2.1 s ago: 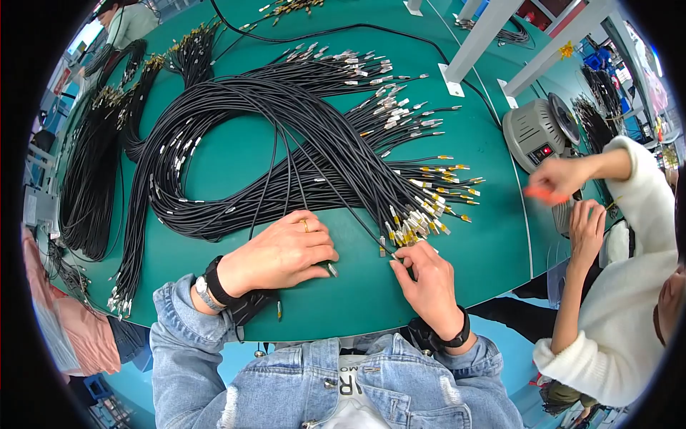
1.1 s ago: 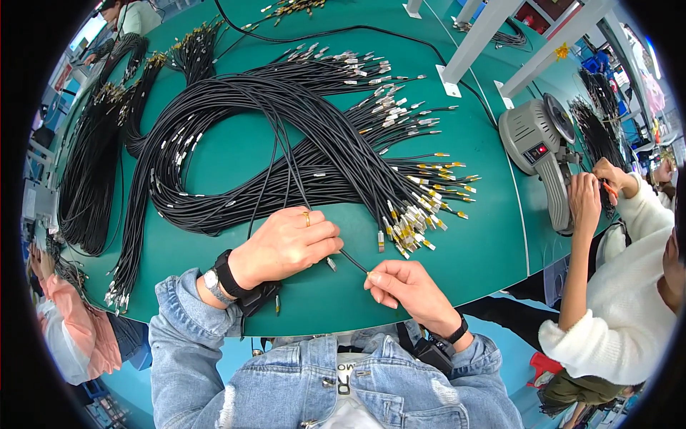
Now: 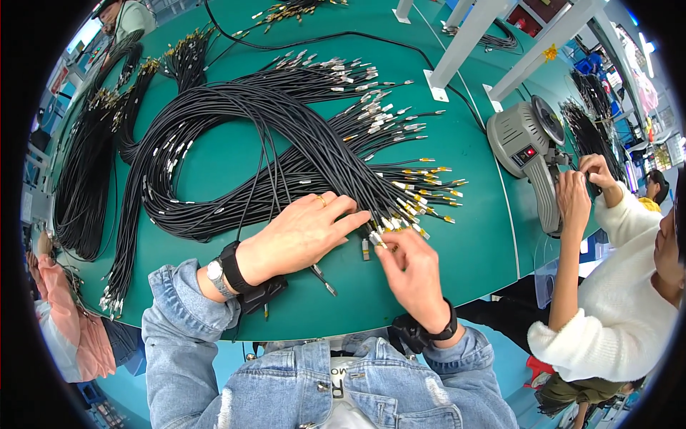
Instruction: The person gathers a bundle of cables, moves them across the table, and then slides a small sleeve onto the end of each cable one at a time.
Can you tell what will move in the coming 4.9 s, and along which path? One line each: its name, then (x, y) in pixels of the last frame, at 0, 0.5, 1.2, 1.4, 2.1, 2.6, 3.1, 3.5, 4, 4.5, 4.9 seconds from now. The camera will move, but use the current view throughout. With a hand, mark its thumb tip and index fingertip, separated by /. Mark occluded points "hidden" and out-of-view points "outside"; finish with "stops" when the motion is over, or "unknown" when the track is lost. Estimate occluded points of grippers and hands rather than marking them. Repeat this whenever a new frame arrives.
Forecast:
bundle of black cables: (257, 101) (268, 101) (261, 102) (250, 104) (241, 102) (247, 100) stops
black cable with metal plug: hidden hidden hidden hidden (352, 268) (352, 273) (348, 283) (339, 283) (335, 274) (353, 245) (366, 209)
left hand: (340, 244)/(362, 221) (352, 208)/(379, 189) (311, 232)/(335, 223) (305, 235)/(326, 225) (293, 242)/(322, 226) (275, 245)/(306, 225) (334, 281)/(344, 275) (325, 282)/(335, 278) (327, 277)/(332, 263) (349, 255)/(348, 246) (367, 219)/(365, 213)
right hand: (379, 250)/(384, 240) (429, 230)/(433, 220) (422, 236)/(423, 232) (423, 238)/(423, 235) (371, 276)/(371, 269) (366, 280)/(357, 278) (355, 286)/(348, 297) (350, 288)/(343, 300) (346, 281)/(333, 294) (373, 256)/(360, 250) (374, 210)/(368, 199)

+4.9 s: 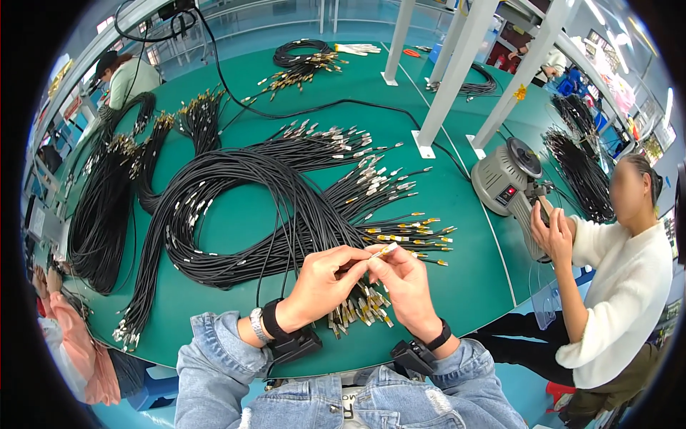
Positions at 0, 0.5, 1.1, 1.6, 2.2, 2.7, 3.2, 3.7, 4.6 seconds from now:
black cable with metal plug: (367, 258) (361, 263) (360, 263) (361, 265) (360, 267) (355, 272) (305, 305) hidden hidden
black cable with metal plug: hidden hidden hidden hidden hidden hidden hidden (321, 299) (333, 291)
left hand: (368, 266)/(366, 262) (358, 268)/(357, 265) (359, 270)/(356, 267) (359, 271)/(355, 269) (357, 273)/(353, 271) (352, 276)/(349, 273) (301, 306)/(309, 298) (319, 308)/(319, 297) (325, 290)/(326, 286)
right hand: (374, 259)/(368, 251) (370, 258)/(368, 263) (368, 260)/(365, 264) (368, 261)/(365, 264) (371, 261)/(369, 265) (373, 261)/(371, 263) (421, 251)/(419, 244) (362, 294)/(362, 284) (342, 294)/(347, 293)

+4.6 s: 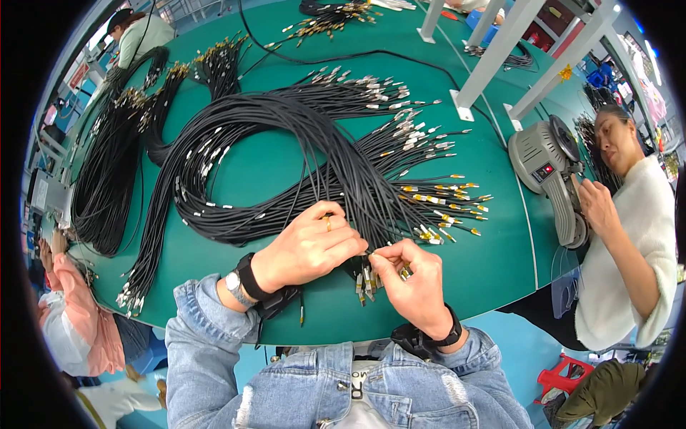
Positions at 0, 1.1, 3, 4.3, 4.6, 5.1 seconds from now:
black cable with metal plug: hidden hidden (384, 265) (380, 259) (374, 260) (339, 278)
left hand: (355, 251)/(357, 247) (283, 290)/(295, 283) (306, 298)/(300, 289) (364, 260)/(371, 254) (355, 261)/(362, 257) (356, 268)/(351, 257)
right hand: (374, 257)/(379, 256) (357, 303)/(359, 296) (381, 283)/(382, 275) (384, 263)/(385, 276) (380, 268)/(383, 281) (375, 273)/(384, 264)

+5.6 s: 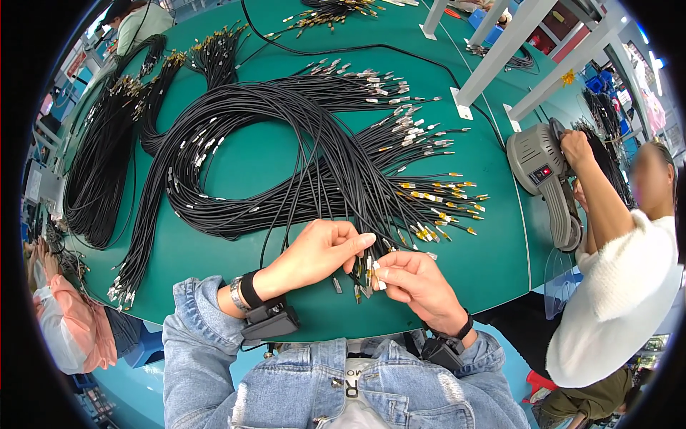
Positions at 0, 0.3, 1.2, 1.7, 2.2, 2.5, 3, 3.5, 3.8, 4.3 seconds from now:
black cable with metal plug: (372, 256) (365, 259) (347, 268) (346, 268) (348, 271) (354, 268) (356, 266) (351, 263) (330, 273) (344, 272)
left hand: (370, 242)/(355, 256) (370, 241)/(353, 254) (364, 235)/(350, 249) (363, 239)/(346, 250) (362, 245)/(346, 255) (366, 247)/(349, 257) (369, 239)/(351, 250) (359, 232)/(346, 244) (344, 243)/(336, 246) (332, 245)/(349, 226)
right hand: (381, 270)/(374, 273) (371, 269)/(361, 279) (364, 267)/(353, 281) (367, 268)/(356, 283) (373, 269)/(355, 286) (368, 284)/(349, 301) (361, 273)/(345, 285) (359, 276)/(345, 291) (371, 274)/(355, 280) (368, 256)/(369, 243)

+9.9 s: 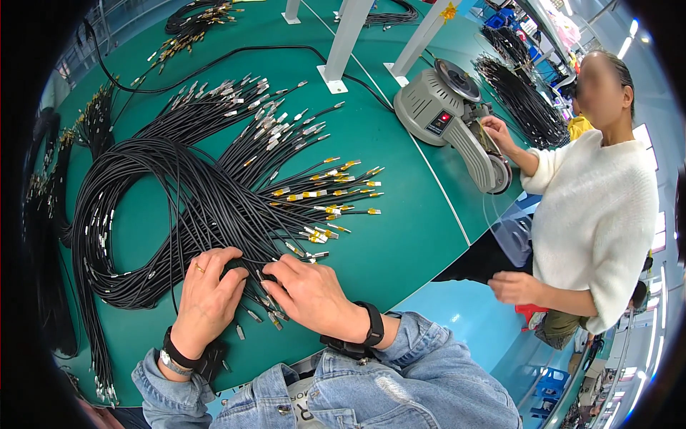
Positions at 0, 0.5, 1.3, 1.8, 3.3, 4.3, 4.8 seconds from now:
black cable with metal plug: hidden hidden hidden (272, 310) (256, 302) hidden hidden
black cable with metal plug: hidden hidden hidden hidden hidden (279, 295) (242, 235)
right hand: (268, 284)/(273, 275) (267, 284)/(270, 275) (289, 275)/(289, 270) (274, 314)/(274, 318) (266, 316)/(269, 325) (289, 308)/(288, 313) (257, 233)/(251, 225)

